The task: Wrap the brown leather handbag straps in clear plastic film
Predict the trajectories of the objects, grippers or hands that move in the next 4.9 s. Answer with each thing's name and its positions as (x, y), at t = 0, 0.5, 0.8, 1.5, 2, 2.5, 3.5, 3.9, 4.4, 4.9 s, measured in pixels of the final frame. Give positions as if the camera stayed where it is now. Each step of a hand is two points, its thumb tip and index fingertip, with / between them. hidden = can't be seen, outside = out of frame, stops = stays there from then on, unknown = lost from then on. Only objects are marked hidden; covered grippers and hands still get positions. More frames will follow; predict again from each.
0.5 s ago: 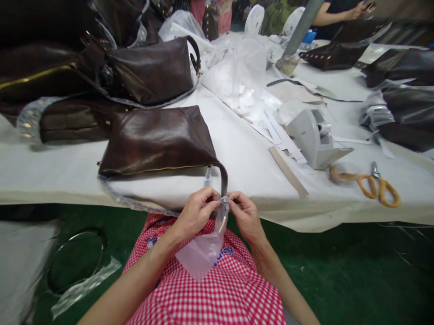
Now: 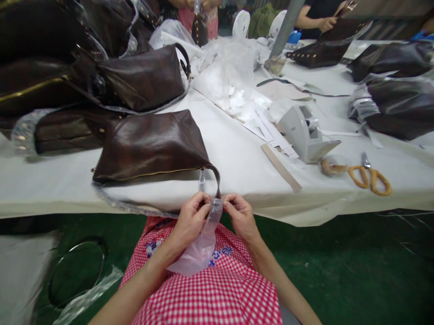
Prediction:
brown leather handbag: (153, 147) (156, 149) (161, 148) (168, 147) (166, 149) (166, 148) (170, 147) (165, 148) (160, 148) (152, 147)
clear plastic sleeve: (202, 242) (191, 245) (191, 247) (195, 244) (175, 247) (183, 239) (206, 236) (206, 232) (202, 225) (198, 218)
left hand: (212, 204)/(210, 210) (214, 205)/(205, 205) (214, 209)/(208, 206) (214, 213)/(208, 212) (204, 205)/(204, 206) (211, 207)/(210, 206) (218, 202)/(212, 205) (217, 202)/(213, 201) (211, 206)/(216, 202) (203, 230)/(211, 212)
right hand: (223, 203)/(224, 207) (221, 208)/(219, 209) (219, 210)/(221, 212) (219, 210)/(213, 208) (208, 211)/(202, 213) (213, 209)/(208, 211) (218, 213)/(215, 217) (227, 204)/(222, 206) (217, 208)/(216, 213) (214, 199)/(215, 203)

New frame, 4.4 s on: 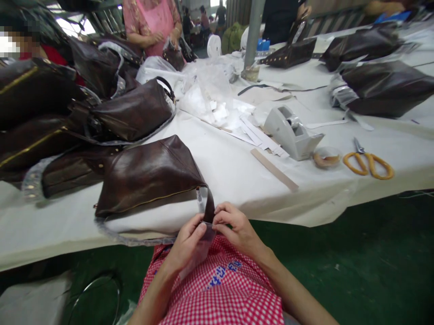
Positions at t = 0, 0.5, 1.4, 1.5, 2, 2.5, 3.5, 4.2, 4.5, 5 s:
brown leather handbag: (151, 177) (144, 177) (130, 187) (131, 190) (126, 187) (126, 186) (122, 182) (125, 182) (123, 183) (120, 184)
clear plastic sleeve: (201, 246) (197, 239) (195, 226) (194, 225) (193, 217) (199, 208) (199, 206) (202, 209) (201, 209) (204, 207)
left hand: (208, 224)/(213, 219) (204, 251)/(209, 230) (201, 251)/(205, 232) (203, 252)/(206, 233) (205, 228)/(207, 226) (200, 197)/(199, 200) (192, 193)/(193, 190) (195, 192)/(197, 189) (195, 189)/(196, 187) (201, 193)/(210, 194)
right hand: (214, 225)/(214, 231) (211, 216)/(212, 220) (201, 206)/(204, 210) (200, 205)/(204, 209) (188, 185)/(192, 187) (182, 184)/(187, 183) (192, 192)/(199, 198) (210, 232)/(211, 233) (213, 231)/(210, 225) (217, 228)/(218, 224)

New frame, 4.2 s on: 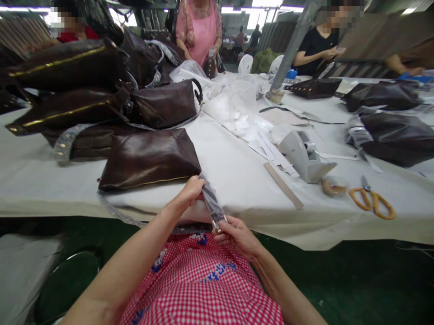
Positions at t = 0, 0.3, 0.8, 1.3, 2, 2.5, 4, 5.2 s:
clear plastic sleeve: (212, 201) (212, 200) (216, 199) (214, 201) (214, 198) (208, 198) (203, 207) (202, 202)
left hand: (207, 185)/(211, 182) (209, 182)/(209, 181) (214, 187)/(222, 189) (215, 195)/(222, 196) (215, 194)/(222, 196) (217, 195)/(219, 198) (210, 229)/(209, 227) (206, 226)/(206, 228)
right hand: (218, 222)/(216, 224) (222, 220)/(217, 216) (226, 219)/(225, 217) (229, 219)/(226, 212) (229, 217)/(220, 219) (218, 225)/(212, 228) (198, 174)/(203, 177) (196, 169)/(202, 172)

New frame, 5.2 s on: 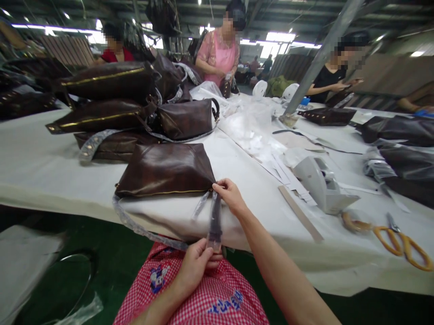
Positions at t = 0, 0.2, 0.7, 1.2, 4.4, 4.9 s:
brown leather handbag: (167, 171) (167, 170) (168, 169) (173, 162) (186, 155) (186, 155)
clear plastic sleeve: (216, 219) (217, 221) (224, 208) (231, 192) (250, 192) (250, 192)
studded leather strap in plastic film: (149, 235) (149, 235) (149, 235) (149, 235) (225, 259) (261, 273)
left hand: (219, 247)/(218, 248) (222, 250)/(218, 251) (210, 239)/(213, 238) (150, 191)/(151, 175) (253, 275)/(254, 274) (229, 265)/(222, 260)
right hand: (213, 184)/(218, 187) (213, 184)/(217, 188) (215, 176)/(215, 173) (216, 162)/(215, 157) (257, 279)/(251, 268) (274, 266)/(265, 261)

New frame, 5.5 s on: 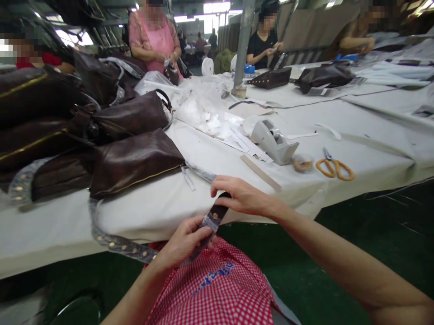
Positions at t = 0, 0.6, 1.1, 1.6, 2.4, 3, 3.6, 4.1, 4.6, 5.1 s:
studded leather strap in plastic film: (148, 255) (156, 249) (154, 249) (158, 244) (162, 249) (152, 249) (165, 247) (162, 247) (162, 248) (159, 248)
yellow-handled scissors: (332, 166) (332, 166) (332, 166) (332, 166) (332, 166) (328, 165) (284, 253) (276, 259) (275, 264) (303, 186)
left hand: (214, 228)/(215, 232) (210, 222)/(211, 227) (211, 226)/(213, 230) (201, 237)/(215, 225) (221, 234)/(220, 245) (216, 234)/(211, 248) (222, 250)/(215, 256) (220, 268)/(216, 270) (220, 268)/(219, 272) (221, 244)/(220, 252)
right hand: (216, 203)/(214, 203) (218, 211)/(218, 214) (226, 201)/(226, 191) (233, 251)/(234, 258) (257, 201)/(251, 201) (316, 160)/(332, 163) (292, 273)/(270, 269) (286, 261)/(266, 279) (279, 268)/(262, 285) (299, 193)/(301, 178)

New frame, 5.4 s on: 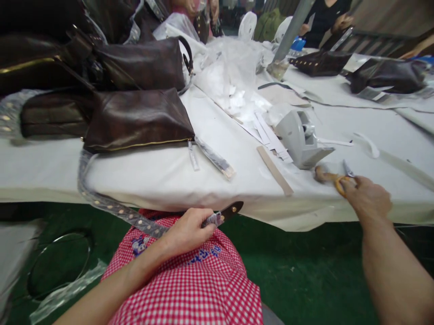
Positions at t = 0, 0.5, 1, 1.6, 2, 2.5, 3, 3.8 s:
studded leather strap in plastic film: (144, 225) (143, 226) (147, 210) (152, 219) (151, 215) (150, 219) (153, 231) (189, 210)
small roll of clear tape: (327, 174) (257, 247) stops
left hand: (213, 225)/(210, 232) (216, 213)/(212, 221) (209, 198)/(201, 205) (223, 220)/(218, 227) (217, 218)/(215, 226) (221, 224)/(218, 228) (220, 247)/(216, 250) (235, 195)/(227, 198)
right hand: (341, 177)/(347, 181) (245, 204)/(243, 203) (324, 210)/(322, 213) (229, 215)/(229, 214) (224, 214)/(222, 219) (238, 211)/(237, 216) (226, 241)/(223, 226) (285, 241)/(284, 247)

